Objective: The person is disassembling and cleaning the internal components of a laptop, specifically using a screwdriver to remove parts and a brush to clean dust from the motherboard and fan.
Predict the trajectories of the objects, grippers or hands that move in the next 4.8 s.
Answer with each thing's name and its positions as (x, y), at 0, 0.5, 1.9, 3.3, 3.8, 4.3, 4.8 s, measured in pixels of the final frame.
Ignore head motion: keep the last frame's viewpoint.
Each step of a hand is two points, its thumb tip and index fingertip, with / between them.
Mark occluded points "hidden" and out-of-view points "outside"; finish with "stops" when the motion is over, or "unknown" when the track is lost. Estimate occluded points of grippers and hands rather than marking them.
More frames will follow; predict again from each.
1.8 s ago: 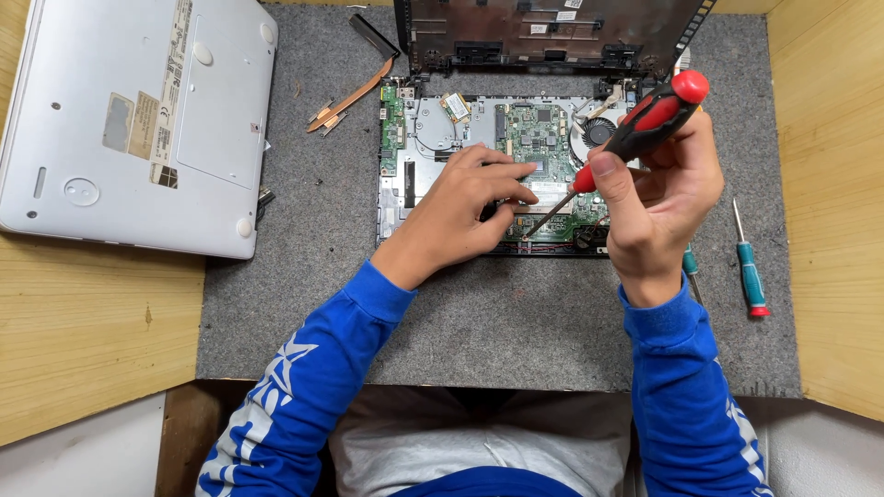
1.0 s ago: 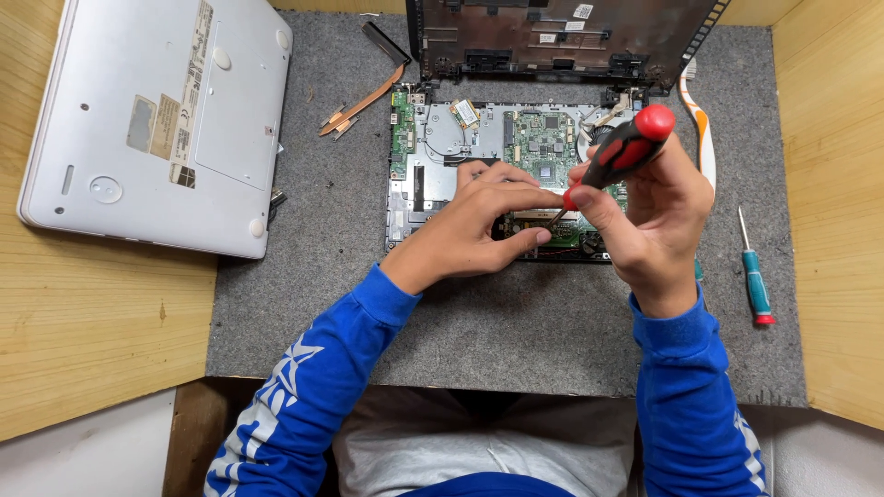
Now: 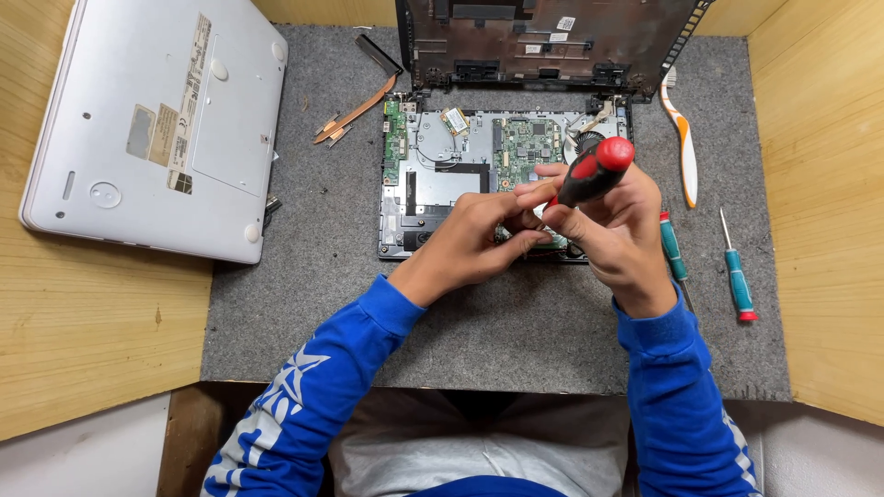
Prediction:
red and black screwdriver: (583, 179) (563, 191) (576, 180) (692, 155) (715, 159) (663, 164) (657, 167)
left hand: (545, 239)/(557, 187) (540, 235)/(533, 238) (576, 165)/(637, 141) (546, 253)/(541, 221) (562, 253)/(569, 243) (549, 243)/(547, 231) (550, 243)/(548, 231)
right hand: (549, 213)/(547, 195) (544, 237)/(553, 187) (548, 215)/(548, 195) (635, 173)/(670, 154) (656, 169)/(696, 166) (611, 184)/(649, 168) (606, 189)/(643, 175)

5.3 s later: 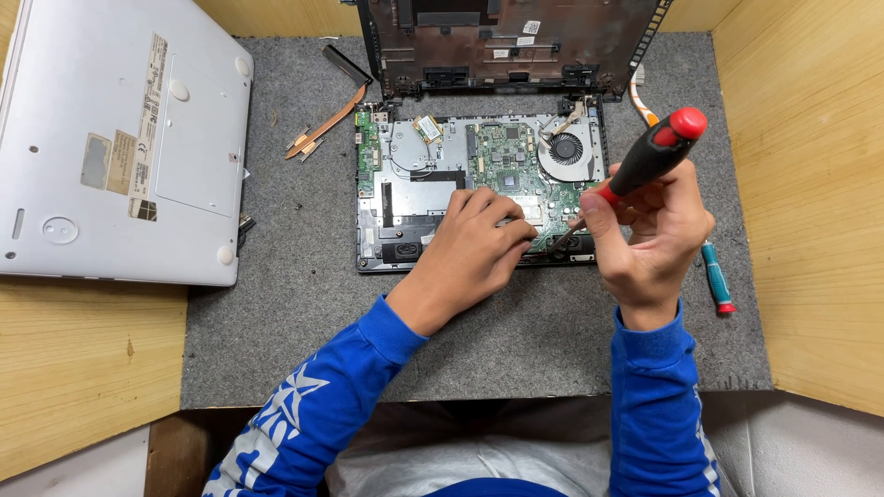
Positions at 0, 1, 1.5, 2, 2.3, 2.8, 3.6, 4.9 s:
red and black screwdriver: (637, 168) (601, 208) (604, 202) (635, 199) (600, 177) (659, 143) (683, 141) (664, 171)
left hand: (530, 245)/(528, 236) (568, 240)/(578, 243) (575, 241)/(561, 237) (587, 246)/(583, 228) (583, 243)/(561, 230) (542, 218)/(561, 195) (540, 255)/(539, 248) (300, 257)/(296, 261)
right hand: (586, 191)/(621, 178) (571, 241)/(566, 218) (573, 238)/(578, 199) (584, 221)/(569, 192) (567, 216)/(560, 189) (627, 179)/(628, 153) (650, 171)/(656, 157) (618, 186)/(624, 169)

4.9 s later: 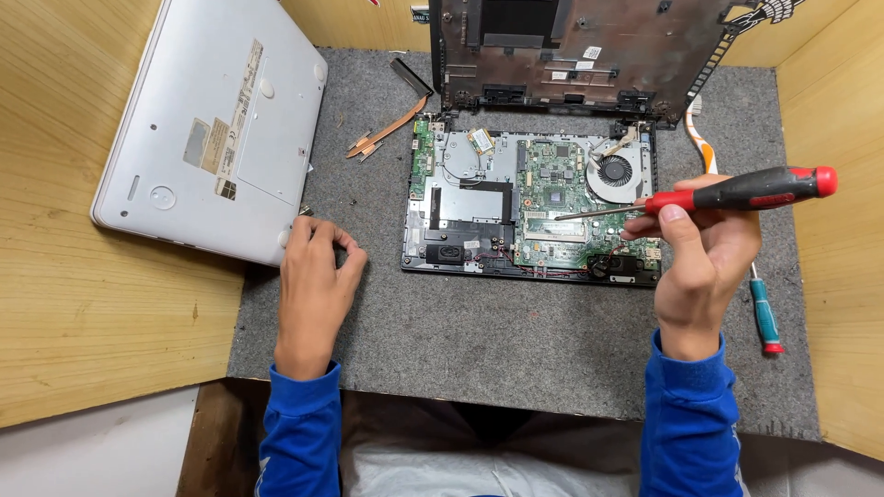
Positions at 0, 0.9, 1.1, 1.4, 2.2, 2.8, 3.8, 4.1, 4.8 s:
red and black screwdriver: (718, 196) (661, 193) (654, 194) (658, 197) (633, 212) (612, 210) (623, 193) (632, 188) (799, 194)
left hand: (352, 247)/(348, 251) (532, 240)/(547, 246) (526, 239)/(546, 244) (524, 249)/(550, 255) (539, 251)/(561, 242) (553, 253)/(559, 254) (653, 205)/(618, 180) (680, 211)/(637, 168) (586, 271)/(593, 203)
right hand: (669, 207)/(676, 192) (613, 210)/(637, 199) (606, 209)/(631, 196) (609, 213)/(634, 201) (593, 227)/(606, 212) (556, 239)/(588, 193) (583, 238)/(596, 249) (575, 217)/(575, 195) (730, 195)/(766, 177)

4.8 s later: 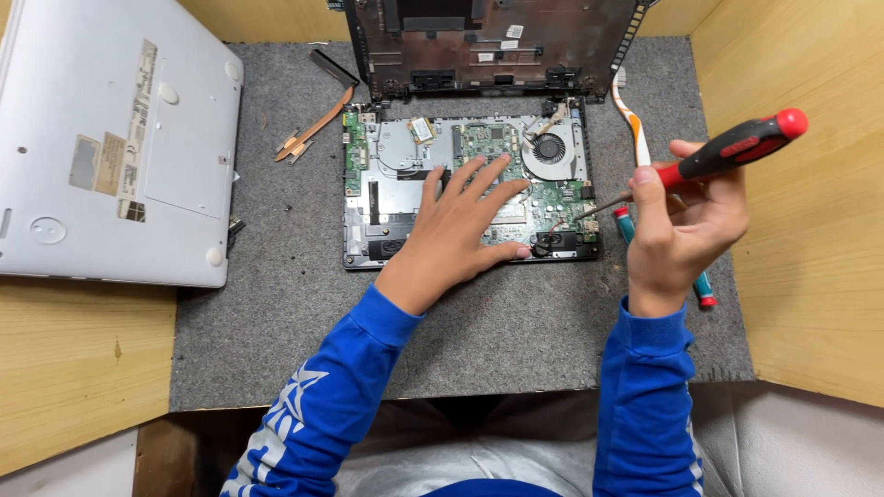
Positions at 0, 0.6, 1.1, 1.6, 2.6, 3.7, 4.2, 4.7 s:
red and black screwdriver: (704, 163) (712, 170) (699, 168) (697, 168) (666, 167) (666, 158) (663, 150) (647, 145)
open laptop with exposed motherboard: (468, 188) (460, 174) (453, 172) stops
left hand: (526, 254)/(526, 186) (551, 227)/(537, 192) (535, 215)/(529, 210) (523, 198)/(528, 194) (420, 193)/(422, 193) (541, 222)/(548, 207) (602, 200)/(617, 209) (599, 204)/(601, 214)
right hand: (646, 169)/(676, 149) (649, 180)/(677, 160) (641, 179)/(668, 159) (636, 177)/(664, 159) (610, 183)/(636, 162) (614, 179)/(630, 155) (608, 172)/(668, 110) (603, 162)/(636, 143)

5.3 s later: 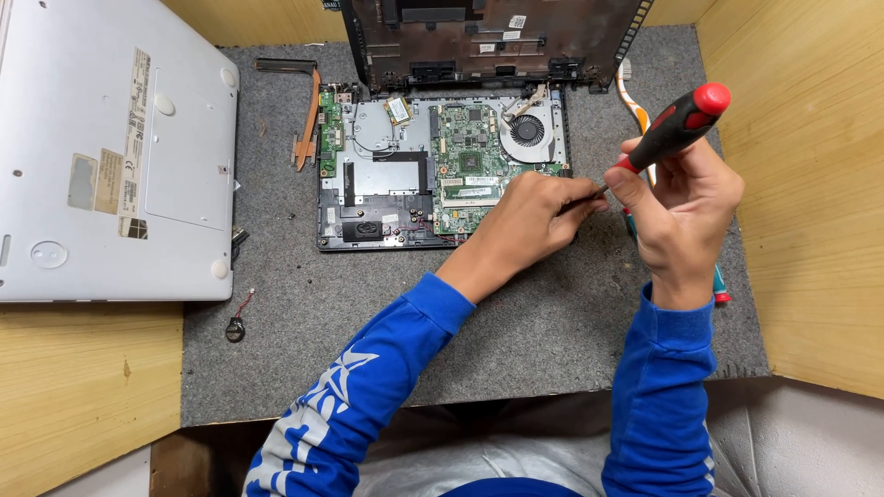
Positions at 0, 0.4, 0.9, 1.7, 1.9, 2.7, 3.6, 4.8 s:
red and black screwdriver: (655, 145) (667, 132) (687, 134) (663, 138) (683, 115) (675, 108) (644, 124) (749, 120)
left hand: (603, 205)/(582, 213) (625, 193)/(672, 77) (699, 156)/(686, 121) (745, 194)/(662, 106) (692, 140)/(719, 91) (678, 135)/(710, 74) (700, 160)/(641, 102) (546, 227)/(558, 215)
right hand: (608, 167)/(633, 149) (626, 164)/(630, 145) (637, 187)/(644, 205) (615, 180)/(635, 186) (626, 176)/(611, 133) (614, 173)/(606, 148) (594, 186)/(618, 177) (661, 149)/(696, 120)

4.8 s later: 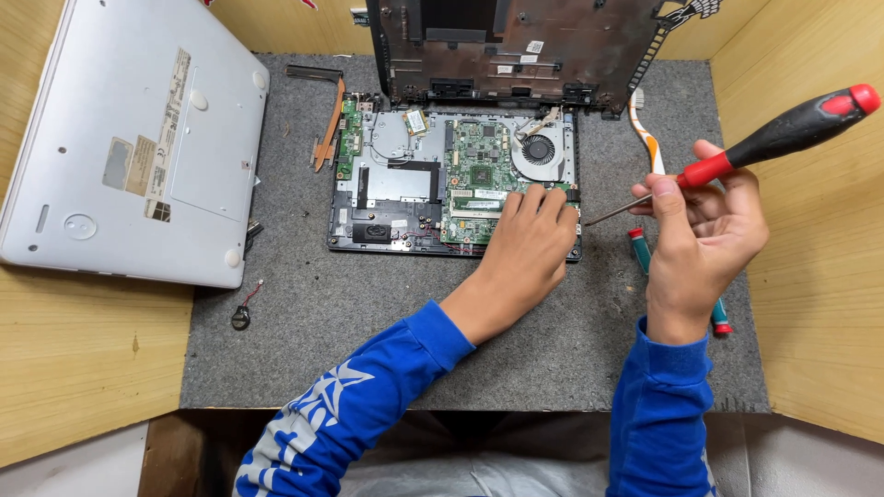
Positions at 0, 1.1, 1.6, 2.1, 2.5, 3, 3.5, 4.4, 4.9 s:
red and black screwdriver: (746, 150) (753, 155) (743, 153) (705, 161) (702, 161) (699, 133) (677, 98) (666, 84) (670, 85)
left hand: (547, 243)/(559, 232) (558, 241)/(556, 230) (540, 208)/(539, 218) (306, 271)/(300, 271) (312, 269)/(302, 259) (291, 246)/(289, 241) (495, 192)/(478, 133) (488, 176)/(477, 145) (589, 165)/(603, 159)
right hand: (660, 173)/(695, 148) (675, 177)/(707, 152) (666, 179)/(697, 151) (645, 180)/(670, 155) (643, 182)/(667, 157) (625, 163)/(654, 137) (612, 122)/(656, 119) (613, 118)/(643, 99) (617, 122)/(632, 103)

